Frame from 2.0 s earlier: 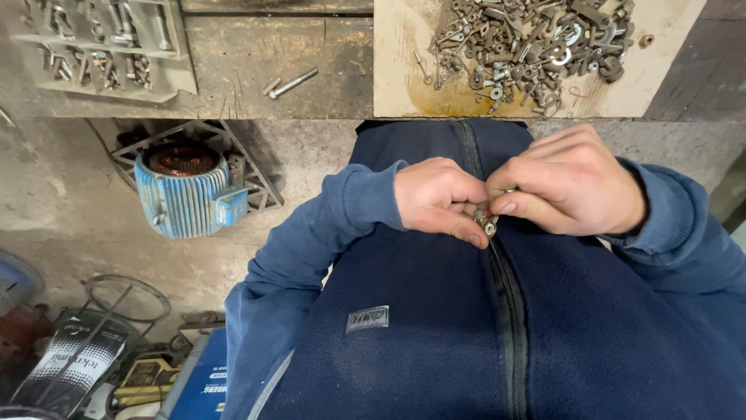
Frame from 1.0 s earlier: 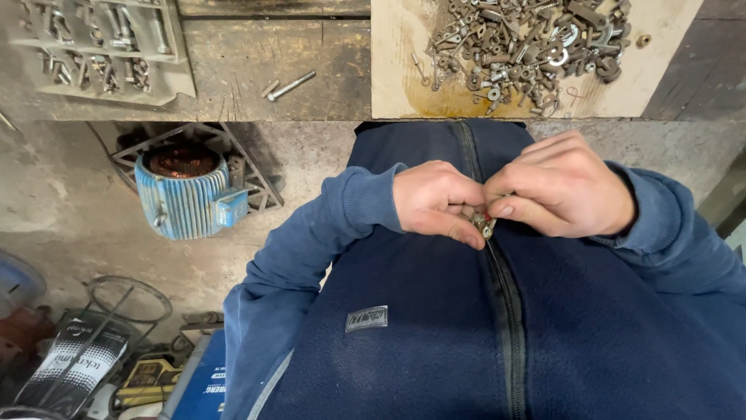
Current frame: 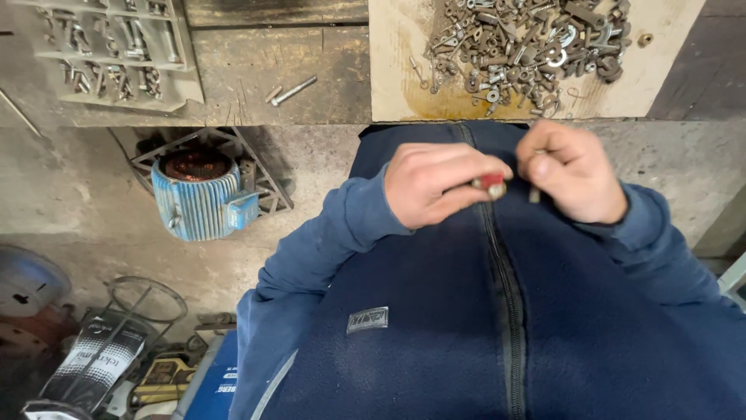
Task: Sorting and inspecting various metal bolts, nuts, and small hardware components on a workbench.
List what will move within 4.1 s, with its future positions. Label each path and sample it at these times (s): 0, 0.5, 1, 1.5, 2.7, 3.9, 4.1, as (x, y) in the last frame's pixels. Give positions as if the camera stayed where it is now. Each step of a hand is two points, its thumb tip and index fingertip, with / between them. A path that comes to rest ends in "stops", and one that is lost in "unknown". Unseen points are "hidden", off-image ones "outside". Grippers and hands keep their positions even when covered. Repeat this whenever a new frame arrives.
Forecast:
brass valve with red handle: (492, 184) (490, 142) (508, 137) (588, 126) hidden hidden hidden
small metal pin: (535, 190) (512, 142) hidden hidden hidden hidden hidden
left hand: (491, 195)/(503, 172) (489, 157)/(489, 137) (506, 155)/(506, 137) (597, 139)/(591, 139) (620, 132)/(618, 119) (439, 116)/(443, 92) (456, 94)/(461, 58)
right hand: (531, 164)/(525, 167) (508, 156)/(515, 131) (511, 149)/(519, 127) (594, 136)/(582, 124) outside (528, 48)/(532, 27) (468, 98)/(468, 72)

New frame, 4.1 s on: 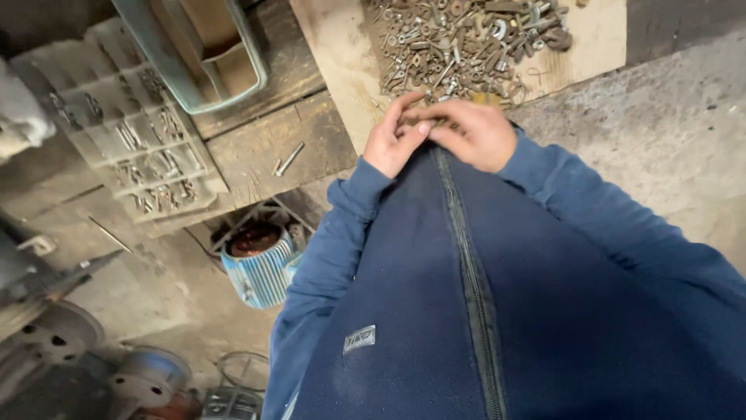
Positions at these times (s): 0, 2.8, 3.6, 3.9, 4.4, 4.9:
left hand: (428, 126)/(423, 95) (513, 76)/(513, 61) (450, 111)/(450, 80) (441, 119)/(451, 76) (427, 107)/(422, 79) (448, 112)/(443, 88)

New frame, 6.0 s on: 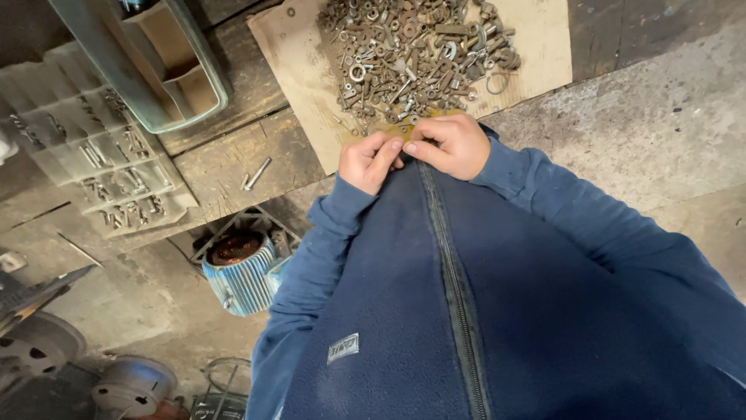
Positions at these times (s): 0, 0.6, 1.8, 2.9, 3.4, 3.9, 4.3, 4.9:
thin silver bolt: (403, 141) (342, 123) (353, 147) (256, 170) stops
left hand: (397, 142)/(402, 155) (326, 129)/(333, 128) (342, 154)/(337, 147) (358, 164)/(345, 136) (237, 189)/(233, 177) (242, 188)/(233, 174) (315, 182)/(316, 170) (325, 143)/(322, 121)
right hand: (408, 148)/(415, 150) (428, 139)/(439, 137) (406, 137)/(404, 127) (374, 132)/(369, 123) (363, 135)/(365, 126) (351, 109)/(338, 94) (378, 107)/(368, 93) (381, 101)/(393, 85)

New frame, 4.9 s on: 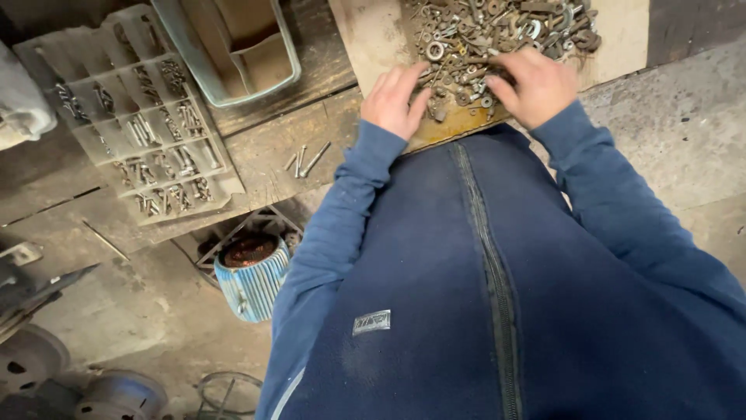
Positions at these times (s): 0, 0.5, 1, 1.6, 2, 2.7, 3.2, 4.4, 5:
short rusty threaded stud: hidden hidden (627, 74) (650, 70) (645, 74) (346, 131) hidden (374, 109) (374, 109)
left hand: (429, 100)/(431, 77) (508, 115)/(502, 84) (563, 117)/(568, 92) (564, 118)/(573, 98) (568, 122)/(574, 103) (325, 147)/(316, 137) (368, 129)/(355, 108) (550, 125)/(550, 108) (530, 121)/(525, 77)
right hand: (485, 67)/(500, 51) (525, 77)/(531, 64) (566, 117)/(563, 94) (581, 120)/(580, 105) (577, 117)/(576, 104) (533, 52)/(544, 13) (531, 53)/(546, 13) (544, 123)/(541, 94) outside

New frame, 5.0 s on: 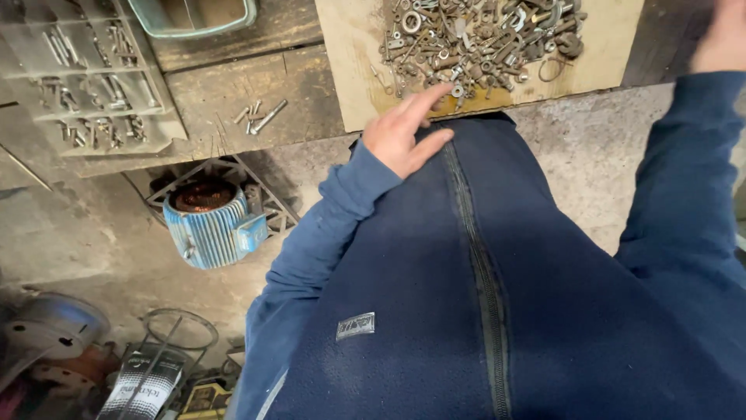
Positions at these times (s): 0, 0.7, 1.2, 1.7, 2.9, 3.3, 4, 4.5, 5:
dark threaded stud: hidden hidden hidden (464, 137) (381, 120) (229, 113) (237, 112) (233, 109) (229, 107)
small white tube piece: hidden outside (511, 6) hidden hidden hidden hidden hidden hidden
left hand: (448, 135)/(447, 87) (436, 134)/(435, 104) (434, 134)/(436, 104) (462, 149)/(468, 129) (379, 132)/(378, 114) (245, 112)/(237, 102) (236, 122)/(222, 111) (223, 112)/(234, 122) (246, 118)/(228, 104)
right hand: outside outside (517, 16)/(536, 6) (463, 142)/(473, 123) (453, 119)/(449, 109) (442, 131)/(438, 123) (504, 93)/(504, 84) (464, 114)/(466, 105) (452, 115)/(457, 103)

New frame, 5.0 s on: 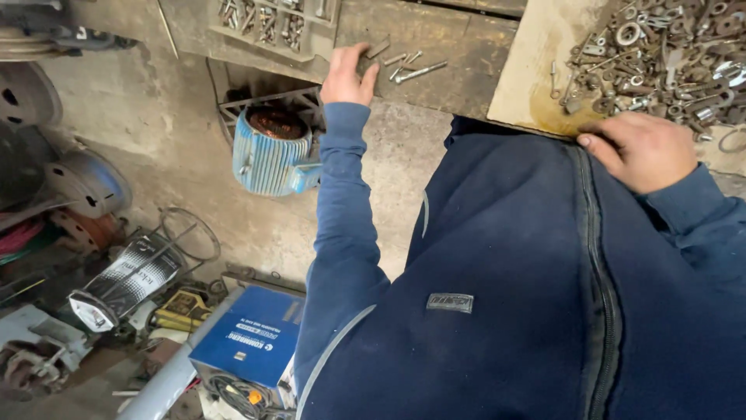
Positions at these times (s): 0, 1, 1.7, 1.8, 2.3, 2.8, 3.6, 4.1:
dark threaded stud: (378, 50) (409, 50) stops
rusty cylindrical sleeve fitting: hidden hidden (641, 116) (652, 119) (655, 142) (674, 152) (673, 149) (667, 166)
left hand: (374, 69)/(365, 48) (534, 104)/(542, 77) (610, 82)/(621, 73) (617, 98)/(629, 89) (653, 150)/(670, 127) (683, 163)/(697, 140) (684, 158)/(694, 132) (720, 174)/(741, 145)
right hand: (588, 135)/(596, 125) (572, 149)/(581, 138) (636, 127)/(643, 111) (639, 125)/(646, 110) (651, 152)/(657, 131) (688, 151)/(645, 150) (670, 157)/(648, 148) (669, 164)/(629, 171)

